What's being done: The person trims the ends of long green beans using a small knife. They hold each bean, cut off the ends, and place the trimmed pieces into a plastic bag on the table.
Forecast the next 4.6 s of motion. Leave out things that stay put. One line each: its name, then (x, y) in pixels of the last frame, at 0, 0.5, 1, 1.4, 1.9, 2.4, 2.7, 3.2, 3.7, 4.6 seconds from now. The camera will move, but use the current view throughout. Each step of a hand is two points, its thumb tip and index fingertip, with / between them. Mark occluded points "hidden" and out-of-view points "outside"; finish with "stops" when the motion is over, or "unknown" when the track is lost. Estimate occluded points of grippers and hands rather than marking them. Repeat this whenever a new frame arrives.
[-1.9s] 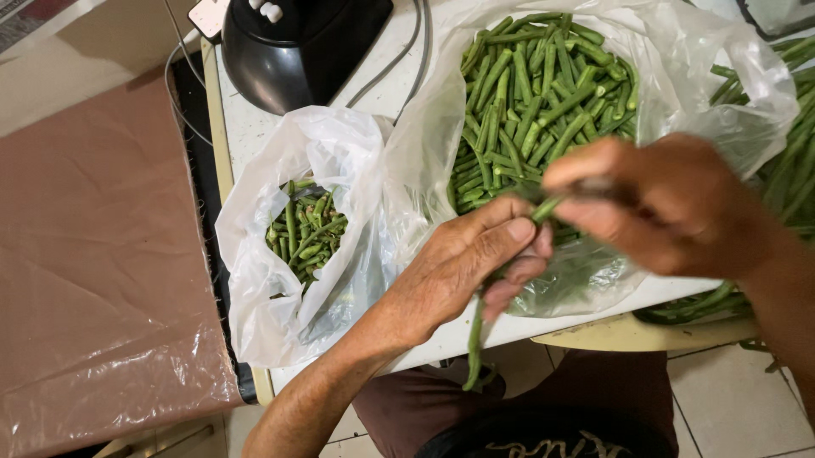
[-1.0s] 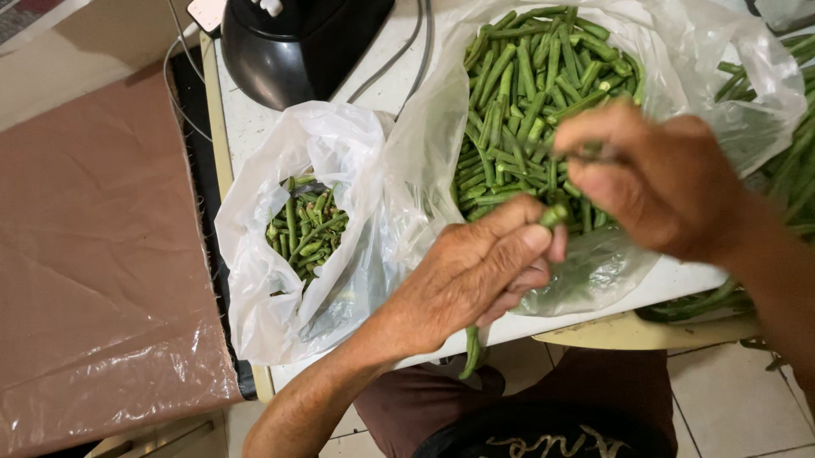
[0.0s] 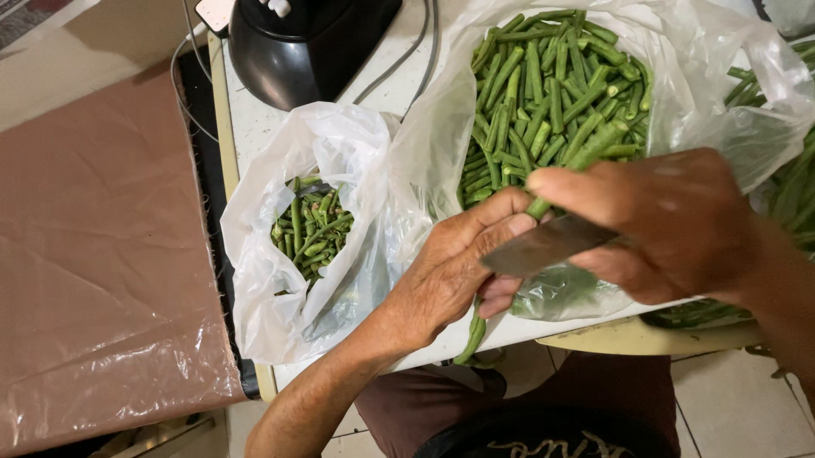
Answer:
small knife with orange handle: (560, 239) (564, 152) (559, 223) (588, 210) (549, 248) (592, 157) (562, 231) (647, 139) (540, 253) (649, 146)
bunch of long green beans: (509, 254) (538, 251) (525, 257) (512, 237) (541, 228) (538, 231) (524, 250) (541, 214) (541, 225) (547, 223)
left hand: (511, 223)/(539, 249) (541, 244)/(572, 266) (535, 245)/(560, 264) (519, 217)/(553, 245) (539, 240)/(561, 225) (531, 232)/(555, 257) (541, 247)/(562, 255) (526, 224)/(551, 251) (548, 251)/(564, 239) (533, 229)/(558, 255)
right hand: (595, 250)/(564, 187) (606, 176)/(579, 129) (574, 238)/(562, 212) (599, 214)/(583, 137) (571, 262)/(556, 185) (603, 182)/(578, 111) (581, 235)/(556, 204) (618, 157)/(611, 121) (571, 256)/(549, 209) (620, 176)/(606, 136)

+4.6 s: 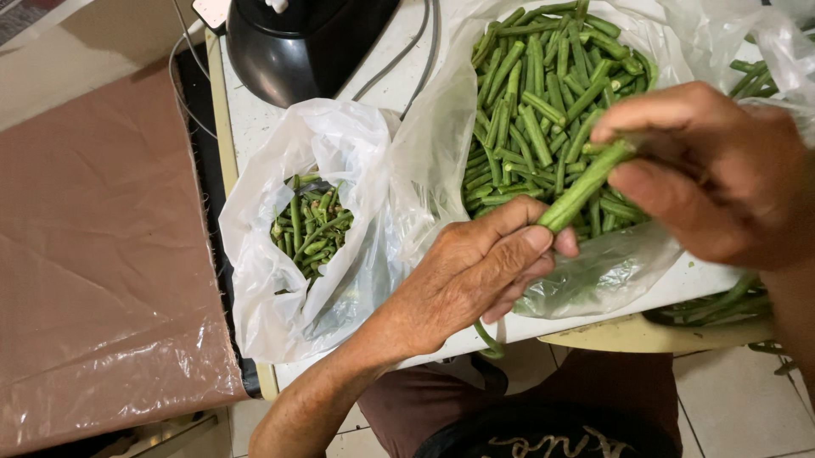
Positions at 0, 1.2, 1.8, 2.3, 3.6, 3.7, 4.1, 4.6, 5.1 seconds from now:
small knife with orange handle: (656, 142) (539, 239) (546, 140) (584, 170) (558, 232) (554, 218) (566, 134) (654, 128) (546, 235)
bunch of long green beans: (550, 221) (538, 210) (583, 274) (538, 222) (542, 243) (541, 243) (528, 237) (533, 231) (526, 235)
left hand: (537, 229)/(561, 254) (540, 247)/(561, 237) (593, 277)/(574, 271) (543, 230)/(564, 227) (555, 239)/(574, 255) (549, 236)/(579, 266) (530, 217)/(551, 254) (533, 221)/(559, 254) (516, 211)/(557, 210)
right hand: (625, 174)/(612, 132) (562, 248)/(549, 173) (561, 156)/(557, 124) (606, 197)/(572, 169) (584, 240)/(561, 193) (592, 228)/(564, 205) (607, 164)/(575, 103) (619, 158)/(603, 147) (593, 248)/(559, 178)

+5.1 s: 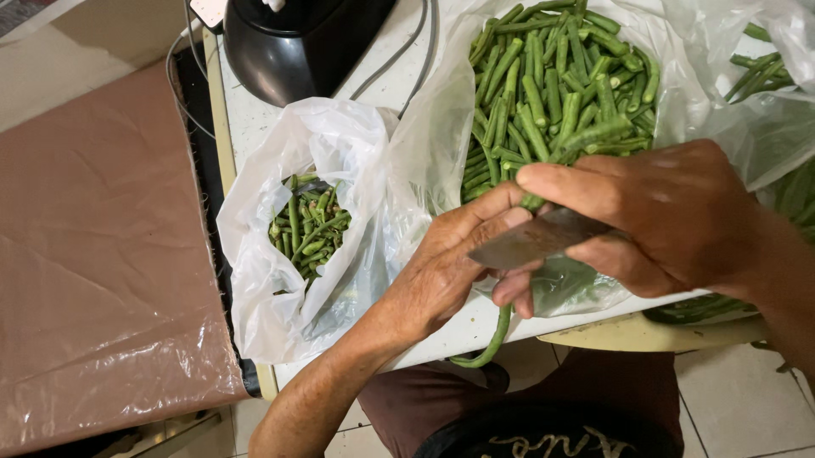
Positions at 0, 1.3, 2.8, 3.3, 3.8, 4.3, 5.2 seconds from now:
small knife with orange handle: (545, 235) (678, 110) (583, 207) (534, 241) (543, 193) (685, 26) (541, 134)
bunch of long green beans: (525, 235) (555, 219) (522, 232) (524, 202) (549, 224) (507, 175) (469, 153)
left hand: (513, 211)/(556, 210) (541, 234)/(568, 260) (538, 237)/(557, 247) (513, 213)/(538, 227) (551, 242)/(567, 215) (504, 193)/(522, 189) (458, 175)/(434, 174)
right hand: (593, 248)/(558, 177) (655, 168)/(625, 159) (588, 210)/(574, 195) (563, 242)/(545, 181) (571, 202)/(561, 167) (676, 72)/(624, 32) (586, 152)/(569, 103)

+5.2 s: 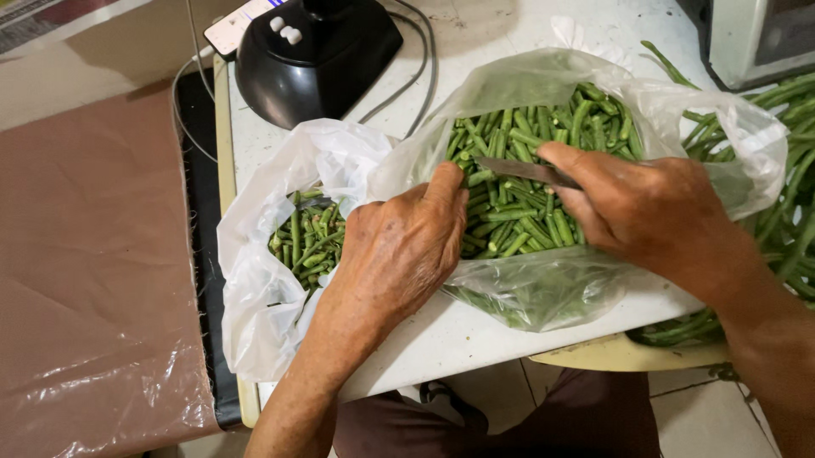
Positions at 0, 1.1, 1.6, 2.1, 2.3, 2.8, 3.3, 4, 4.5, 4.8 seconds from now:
small knife with orange handle: (528, 172) (619, 217) (541, 229) (515, 188) (527, 191) (559, 201) (610, 169) (578, 173) (502, 231) (513, 207)
bunch of long green beans: (474, 179) (529, 190) (543, 219) (539, 192) (537, 198) (531, 213) (521, 206) (516, 208) (518, 207) (537, 204)
left hand: (463, 197)/(442, 196) (512, 206)/(537, 231) (558, 258)/(575, 240) (531, 231)/(524, 209) (542, 250)/(535, 254) (507, 222)/(515, 251) (503, 213)/(518, 259) (495, 208)/(511, 242) (499, 225)/(520, 239) (516, 228)/(520, 248)
right hand: (567, 189)/(552, 148) (606, 208)/(589, 183) (567, 234)/(542, 198) (551, 201)/(545, 189) (534, 180)/(536, 173) (557, 216)/(539, 196) (580, 176)/(577, 167) (581, 177)/(579, 169) (539, 243)/(527, 193) (551, 217)/(537, 198)

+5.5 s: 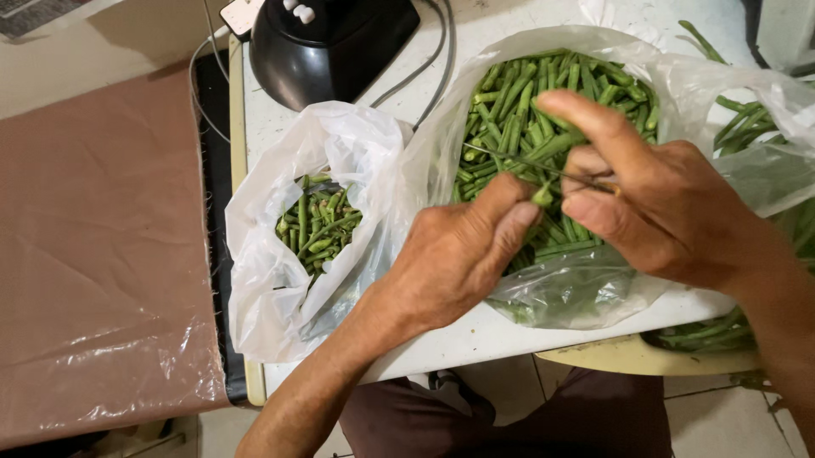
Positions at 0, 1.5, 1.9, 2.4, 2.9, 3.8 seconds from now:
small knife with orange handle: (548, 170) (541, 256) (521, 206) (514, 108) (558, 266) (590, 382)
left hand: (528, 218)/(516, 217) (510, 205)/(519, 244) (529, 219)/(538, 252) (386, 196)/(399, 202) (315, 232)/(305, 250) (584, 238)/(618, 171)
right hand: (596, 192)/(569, 121) (568, 258)/(552, 194) (562, 218)/(541, 188) (546, 140)/(529, 76) (661, 420)/(627, 385) (578, 393)/(572, 375)

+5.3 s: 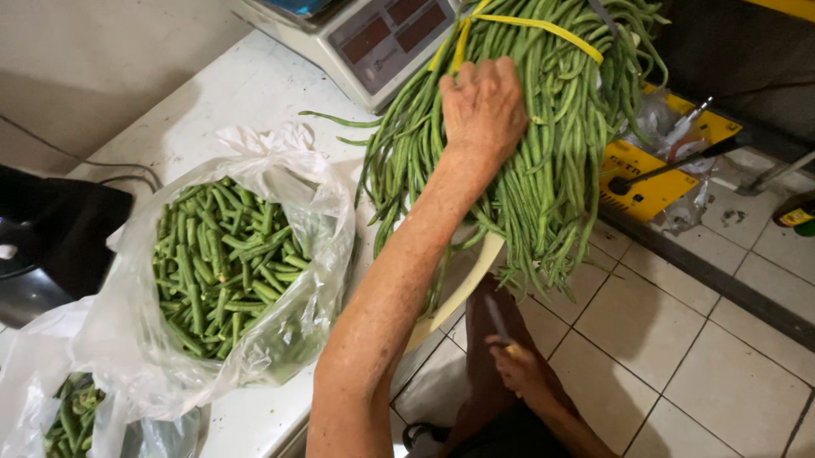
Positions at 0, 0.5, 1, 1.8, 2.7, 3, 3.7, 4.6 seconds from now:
small knife with orange handle: (502, 331) (593, 330) (528, 276) (505, 280) (436, 429) (400, 419) (278, 385) hidden
single long green bean: hidden (492, 127) (499, 224) (498, 252) (341, 402) (279, 405) (290, 436) outside
left hand: (504, 95)/(501, 86) (451, 187)/(450, 212) (443, 388)/(433, 378) (480, 408)/(465, 396) (261, 334)/(301, 317) (244, 354)/(302, 344) (274, 401)/(300, 376) outside
right hand: (497, 349)/(490, 343) (604, 347)/(576, 345) (536, 297)/(515, 265) (493, 312)/(479, 265) (438, 444)/(409, 423) (496, 349)/(472, 323) (311, 379)/(258, 349) (78, 351)/(68, 334)

